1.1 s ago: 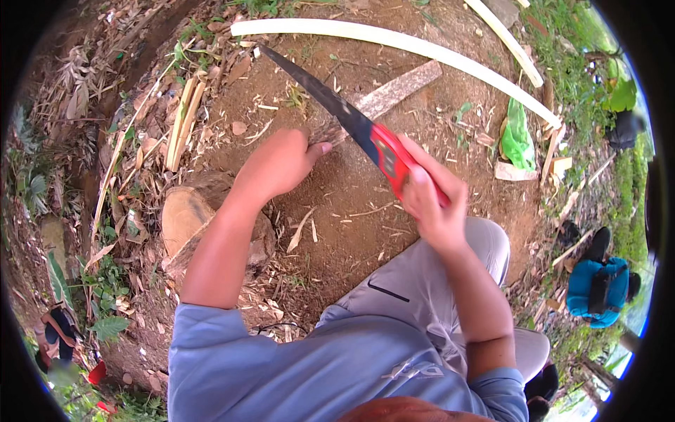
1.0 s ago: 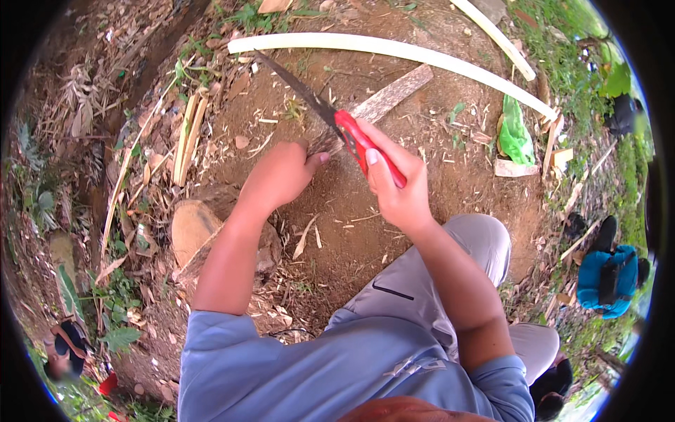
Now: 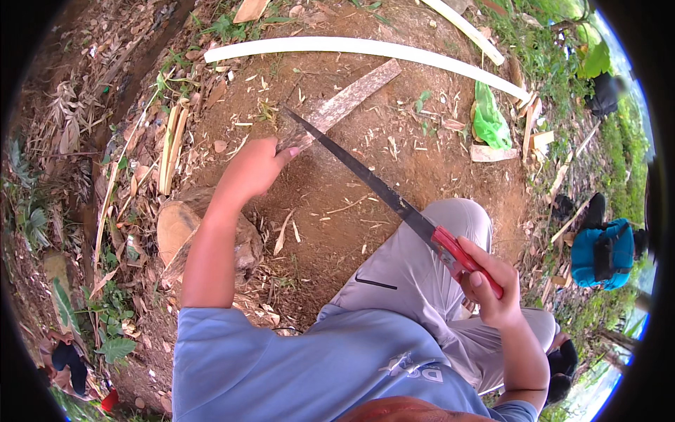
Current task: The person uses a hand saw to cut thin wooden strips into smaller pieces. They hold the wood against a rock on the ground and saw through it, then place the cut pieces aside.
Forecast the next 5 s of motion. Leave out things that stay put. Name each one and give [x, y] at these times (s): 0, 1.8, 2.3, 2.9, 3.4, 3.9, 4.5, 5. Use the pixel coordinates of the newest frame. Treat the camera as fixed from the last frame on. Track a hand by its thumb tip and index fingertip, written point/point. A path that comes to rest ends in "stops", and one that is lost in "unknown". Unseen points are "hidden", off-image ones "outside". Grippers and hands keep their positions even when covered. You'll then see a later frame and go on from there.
hand saw with red handle: [406, 212] [302, 116] [387, 193] [307, 115] [298, 109] [298, 106] [282, 96] [288, 95]
wooden strip with bark on one side: [296, 142] [295, 145] [288, 139] [281, 146] [284, 140] [276, 135] [266, 132] [261, 136]
left hand: [296, 149]/[274, 167] [297, 160]/[277, 148] [293, 154]/[275, 157] [292, 151]/[278, 155] [291, 150]/[271, 148] [280, 146]/[269, 145] [282, 142]/[263, 138] [281, 140]/[266, 137]
right hand: [471, 273]/[463, 241] [347, 149]/[341, 130] [442, 244]/[432, 214] [361, 156]/[354, 133] [345, 133]/[338, 117] [342, 143]/[335, 120] [312, 116]/[308, 101] [324, 121]/[319, 104]

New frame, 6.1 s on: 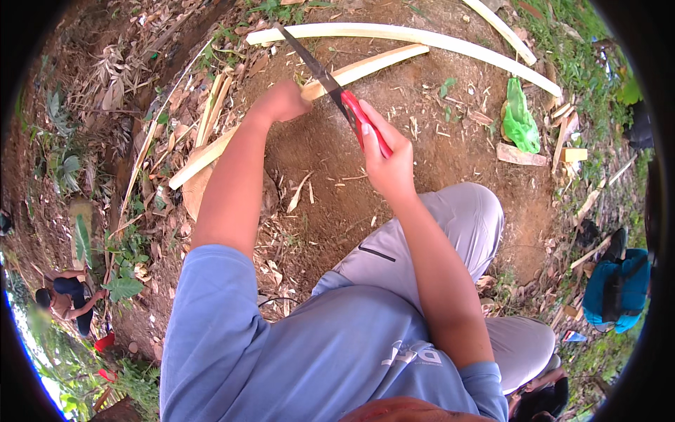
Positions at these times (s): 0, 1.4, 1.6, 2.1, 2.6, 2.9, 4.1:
hand saw with red handle: [335, 90] [313, 59] [308, 52] [315, 63] [402, 167] [383, 177] [414, 142]
right hand: [363, 129]/[363, 105] [341, 72]/[339, 62] [334, 62]/[333, 54] [346, 82]/[345, 71] [463, 246]/[460, 212] [443, 255]/[443, 215] [507, 206]/[496, 175]

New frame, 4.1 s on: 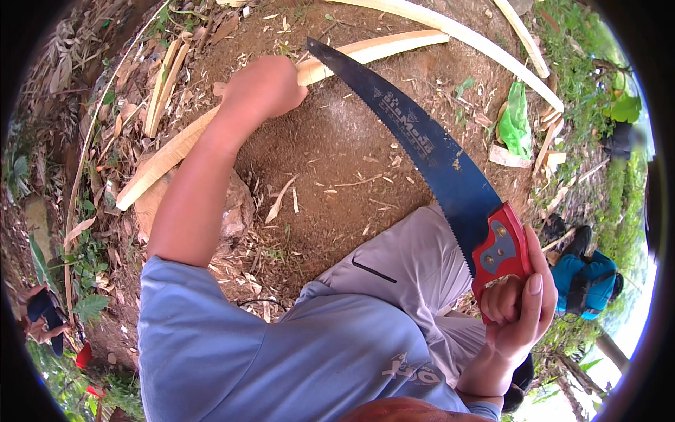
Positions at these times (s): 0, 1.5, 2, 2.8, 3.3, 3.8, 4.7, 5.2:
hand saw with red handle: [445, 169] [349, 83] [406, 187] [408, 115] [308, 33] [421, 159] [329, 52] [331, 47]
right hand: [539, 275]/[527, 228] [402, 155]/[399, 122] [464, 293]/[465, 250] [486, 177]/[467, 144] [343, 41]/[339, 31] [484, 228]/[475, 191] [377, 97]/[372, 72] [370, 101]/[366, 75]

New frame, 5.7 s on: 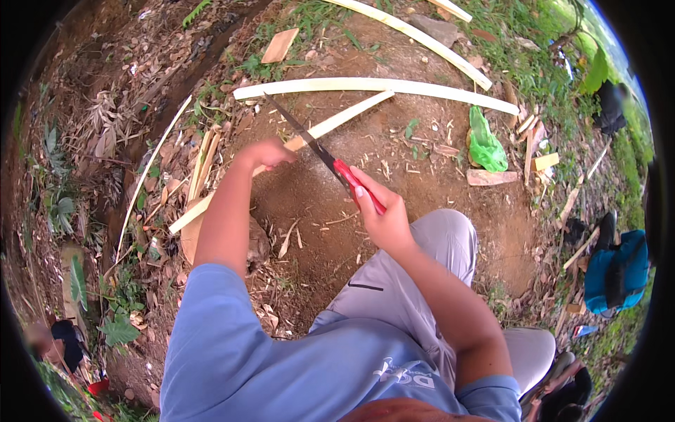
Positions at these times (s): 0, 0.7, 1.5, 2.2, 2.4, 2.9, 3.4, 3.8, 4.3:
hand saw with red handle: [327, 159] [491, 225] [551, 211] stops
left hand: [294, 156]/[278, 163] [290, 155]/[279, 156] [296, 165]/[287, 151] [303, 164]/[288, 149] [300, 155]/[289, 146] [293, 140]/[290, 135] [301, 137]/[297, 140] [294, 132]/[292, 138] [300, 132]/[300, 126]
right hand: [359, 192]/[356, 172] [539, 273]/[532, 248] [586, 249]/[580, 230] stops

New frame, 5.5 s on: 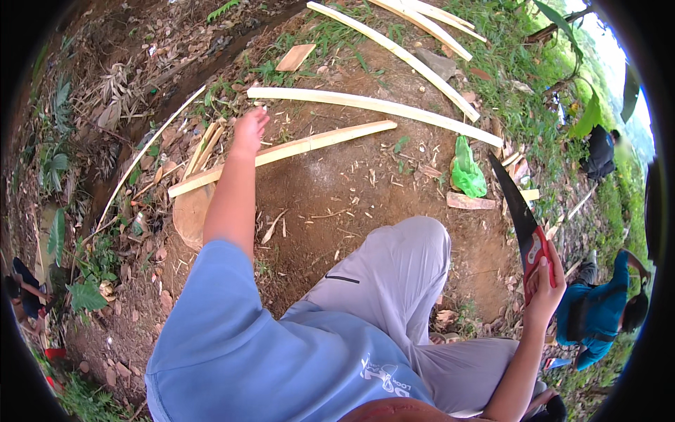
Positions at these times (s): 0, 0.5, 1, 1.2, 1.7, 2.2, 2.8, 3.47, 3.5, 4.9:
hand saw with red handle: [524, 222] [507, 221] [503, 223] [504, 228] [493, 226] [503, 223] [510, 223] [502, 224] [503, 224] [488, 234]
left hand: [265, 108]/[267, 109] [191, 110]/[187, 94] [218, 126]/[210, 110] [169, 110]/[161, 104] [185, 145]/[187, 141] [204, 178]/[186, 148] [215, 200]/[193, 151] [215, 199]/[200, 146] [215, 199]/[199, 146] [214, 199]/[188, 148]
right hand: [545, 261]/[549, 246] [533, 259]/[536, 243] [530, 262]/[533, 245] [531, 263]/[534, 247] [523, 259]/[526, 242] [532, 260]/[535, 243] [538, 263]/[541, 246] [531, 265]/[535, 246] [530, 265]/[534, 246] [517, 282]/[523, 256]

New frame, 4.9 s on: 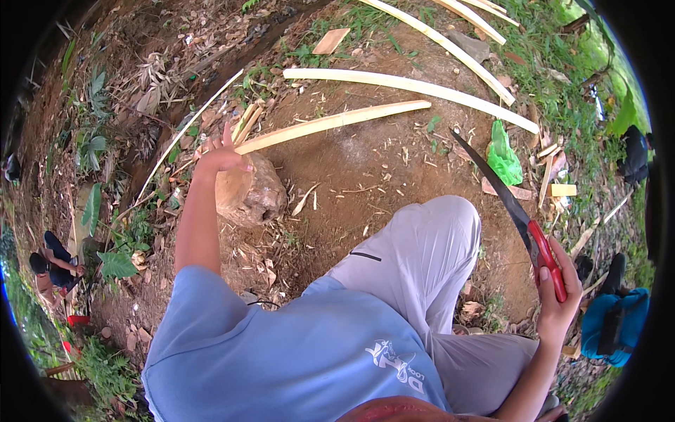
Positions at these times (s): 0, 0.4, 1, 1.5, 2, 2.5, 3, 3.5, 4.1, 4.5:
hand saw with red handle: [518, 214] [511, 219] [515, 217] [514, 218] [515, 220] [516, 225] [515, 224] [513, 208] [370, 101] [311, 93]
wooden strip with bark on one side: [313, 126] [313, 126] [313, 126] [313, 126] [313, 126] [319, 125] [305, 135] [297, 135] stops
left hand: [249, 171]/[225, 123] [247, 161]/[244, 116] [254, 172]/[258, 169] [257, 174]/[255, 170] [258, 171]/[253, 168] [293, 132]/[284, 124] [307, 146]/[299, 141] [309, 140]/[300, 141] [320, 146]/[305, 141] [319, 150]/[304, 141]
right hand: [545, 270]/[553, 243] [543, 276]/[553, 247] [548, 269]/[555, 243] [548, 271]/[553, 247] [545, 275]/[552, 250] [539, 271]/[546, 249] [540, 273]/[546, 251] [545, 264]/[553, 239] [401, 115]/[401, 102] [333, 104]/[332, 96]

